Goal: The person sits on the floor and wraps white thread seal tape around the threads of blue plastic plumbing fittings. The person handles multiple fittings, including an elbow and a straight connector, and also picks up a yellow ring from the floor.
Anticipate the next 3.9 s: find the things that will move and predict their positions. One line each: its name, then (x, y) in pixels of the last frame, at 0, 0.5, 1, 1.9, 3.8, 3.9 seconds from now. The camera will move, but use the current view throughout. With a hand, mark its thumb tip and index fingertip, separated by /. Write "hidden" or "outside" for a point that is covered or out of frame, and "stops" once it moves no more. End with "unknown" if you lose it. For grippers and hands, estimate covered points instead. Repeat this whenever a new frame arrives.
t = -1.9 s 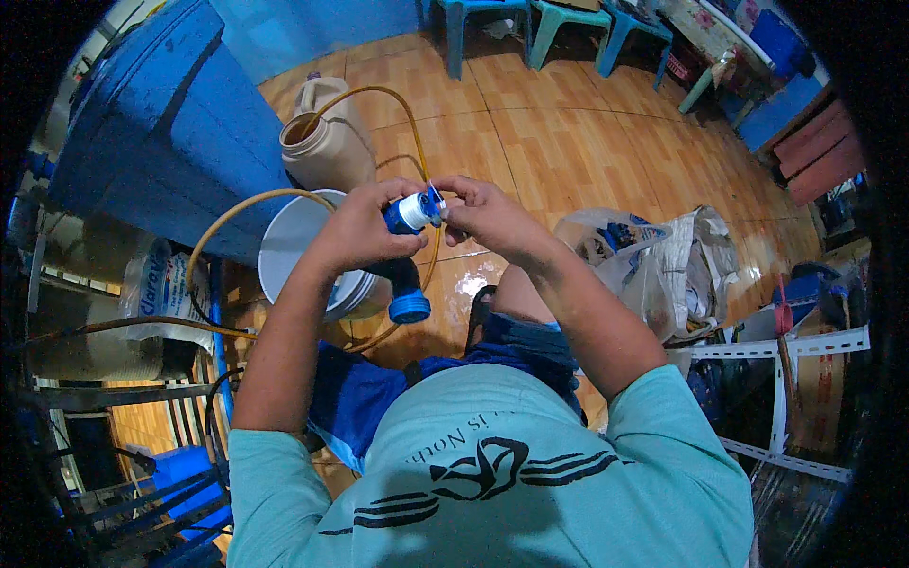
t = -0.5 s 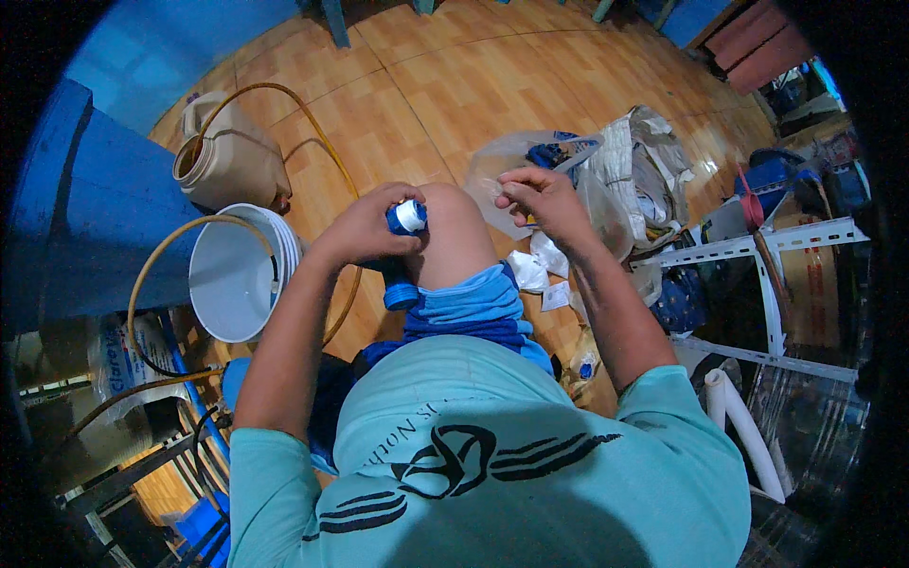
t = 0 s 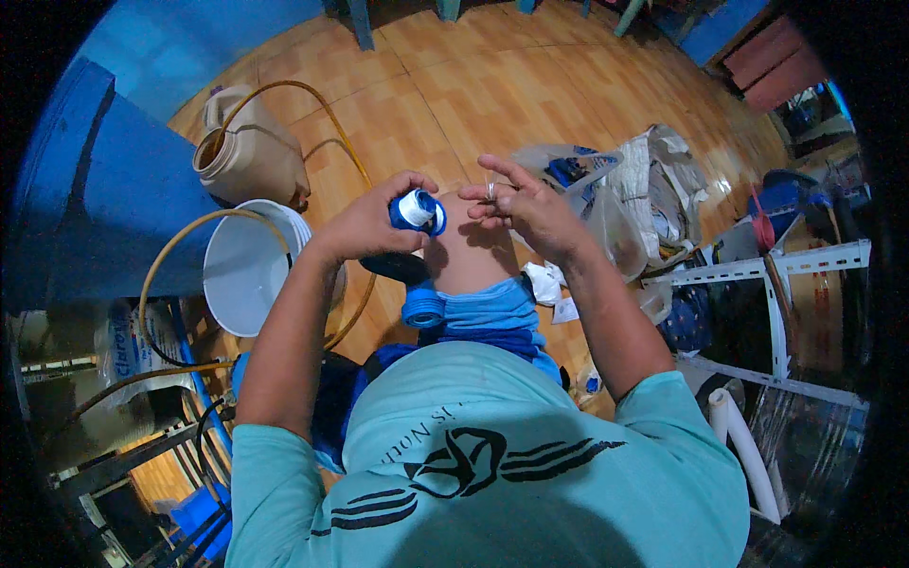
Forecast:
blue elbow pipe fitting: (405, 266) (375, 255) (328, 264) (297, 267) (298, 278) (299, 275)
blue spool of white thread seal tape: (436, 217) (415, 199) (423, 225) (292, 96) (297, 89) (321, 101)
left hand: (427, 244)/(434, 192) (396, 226)/(392, 181) (356, 226)/(358, 186) (336, 217)/(326, 176) (324, 228)/(316, 178) (329, 224)/(321, 172)
right hand: (492, 193)/(481, 161) (415, 216)/(405, 176) (440, 239)/(416, 187) (298, 83)/(272, 66) (306, 110)/(293, 98) (329, 121)/(318, 111)

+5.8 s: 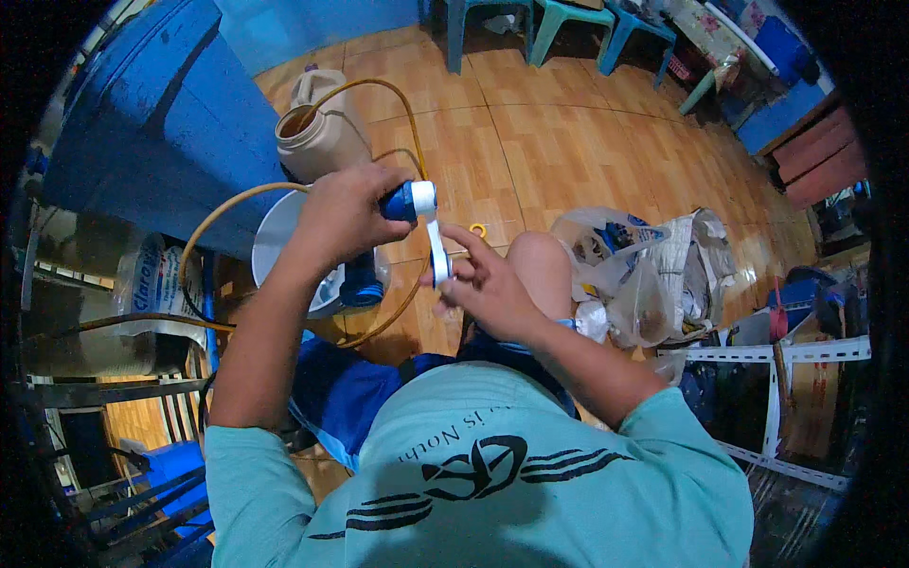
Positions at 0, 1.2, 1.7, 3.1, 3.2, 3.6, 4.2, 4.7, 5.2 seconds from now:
blue elbow pipe fitting: (361, 261) (344, 261) (345, 269) (345, 270) (342, 265) (343, 272) (342, 276) stops
blue spool of white thread seal tape: (442, 270) (423, 282) (357, 117) (378, 122) (381, 132) (391, 167) (396, 268) (365, 206) (377, 141)
left hand: (402, 227)/(409, 183) (384, 224)/(387, 177) (383, 225)/(384, 182) (380, 227)/(380, 183) (376, 224)/(376, 180) (375, 231)/(372, 186) (372, 237)/(372, 197) stops
right hand: (441, 249)/(429, 216) (428, 283)/(420, 241) (378, 120)/(359, 119) (386, 137)/(371, 134) (399, 189)/(385, 185) (393, 178)/(385, 166) (400, 243)/(381, 230) (377, 187)/(363, 170) (380, 161)/(370, 147)

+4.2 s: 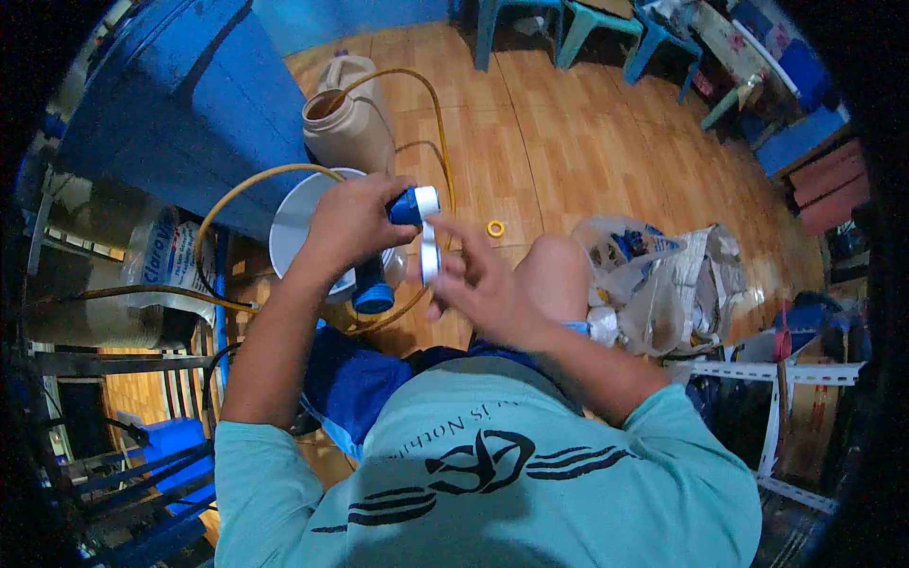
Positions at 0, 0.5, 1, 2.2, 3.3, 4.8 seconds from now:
blue spool of white thread seal tape: (429, 263) (402, 197) (419, 134) (417, 227) (429, 230) (445, 290)
right hand: (436, 237)/(416, 223) (418, 179)/(402, 161) (420, 155)/(410, 139) (428, 205)/(410, 190) (431, 225)/(420, 212) (446, 295)/(436, 256)

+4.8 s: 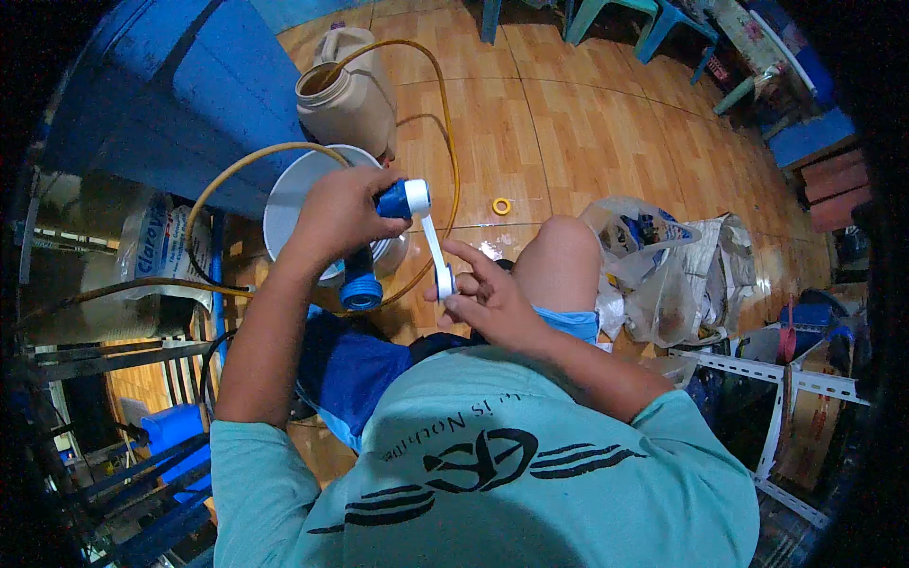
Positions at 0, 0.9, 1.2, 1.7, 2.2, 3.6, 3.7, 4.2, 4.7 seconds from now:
blue elbow pipe fitting: (358, 258) (372, 259) (388, 267) (413, 255) (425, 281) (446, 287) (448, 310) (434, 195) (486, 218)
blue spool of white thread seal tape: (446, 281) (421, 134) (446, 190) (471, 216) (475, 227) (498, 341) (502, 350) hidden hidden
left hand: (402, 225)/(405, 183) (412, 230)/(415, 185) (429, 229)/(425, 177) (440, 206)/(443, 177) (450, 228)/(460, 197) (370, 217)/(496, 293) (392, 221)/(502, 272) (392, 233)/(440, 182) (467, 302)/(458, 226)
right hand: (447, 287)/(437, 244) (426, 134)/(410, 125) (435, 211)/(430, 188) (479, 198)/(468, 204) (492, 203)/(493, 187) (540, 249)/(510, 245) (540, 301)/(487, 316) (649, 151)/(612, 104) (537, 155)/(520, 165)

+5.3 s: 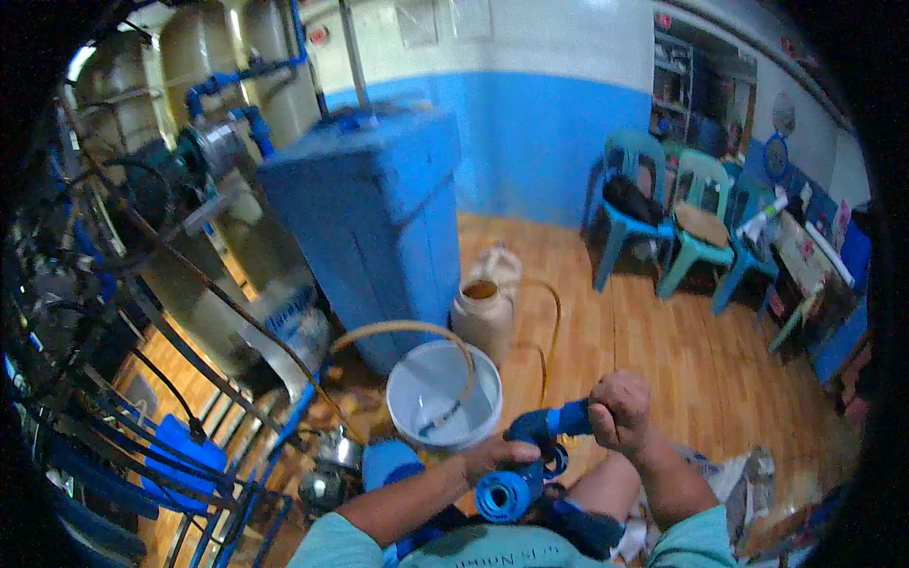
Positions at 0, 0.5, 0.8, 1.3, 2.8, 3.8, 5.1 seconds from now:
blue elbow pipe fitting: (530, 433) (552, 418) (634, 441) (610, 427) (542, 426) (559, 451) (562, 461)
blue spool of white thread seal tape: (552, 460) (550, 470) (549, 476) (577, 390) (531, 411) (486, 488) hidden
left hand: (531, 456)/(551, 444) (521, 421)/(535, 385) (482, 403)/(541, 433) (550, 418)/(555, 378) (523, 437)/(534, 417) (485, 493)/(486, 488) (387, 415)/(383, 410)
right hand: (584, 408)/(591, 405) (598, 368)/(587, 379) (588, 402)/(592, 394) (619, 388)/(611, 387) (570, 409)/(556, 434) (551, 454)/(559, 456) (528, 491)/(529, 488)

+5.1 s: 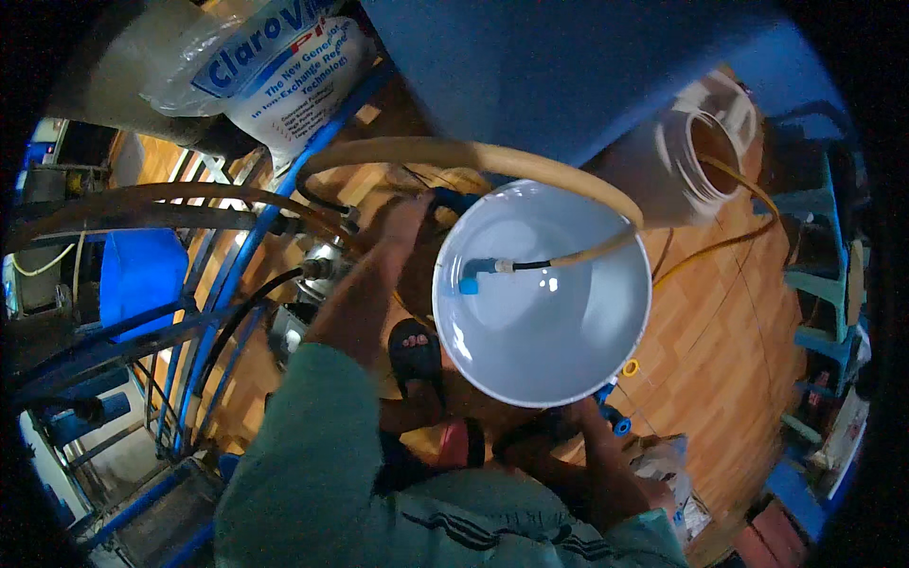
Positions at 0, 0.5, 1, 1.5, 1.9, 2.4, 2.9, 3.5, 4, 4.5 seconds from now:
blue spool of white thread seal tape: hidden (508, 380) (508, 380) (508, 380) (508, 380) hidden hidden (661, 446) (661, 509) outside
blue pipe fitting with ribbed white threads: (452, 200) (459, 421) (583, 553) outside (623, 553) (618, 441) (573, 439) (640, 459) (630, 501) outside
left hand: (435, 217)/(432, 204) (452, 403)/(472, 356) outside/(640, 540) outside (612, 551)/(667, 541) (637, 455)/(655, 405) (590, 447)/(595, 397) (626, 466)/(668, 450) (625, 505)/(668, 486) outside/(680, 544)
right hand: (554, 394)/(555, 384) (488, 429)/(526, 371) (563, 556)/(585, 518) outside (627, 567)/(660, 544) (566, 428)/(570, 423) (501, 381)/(500, 371) (666, 436)/(658, 421) (652, 503)/(671, 480) (650, 567)/(715, 544)

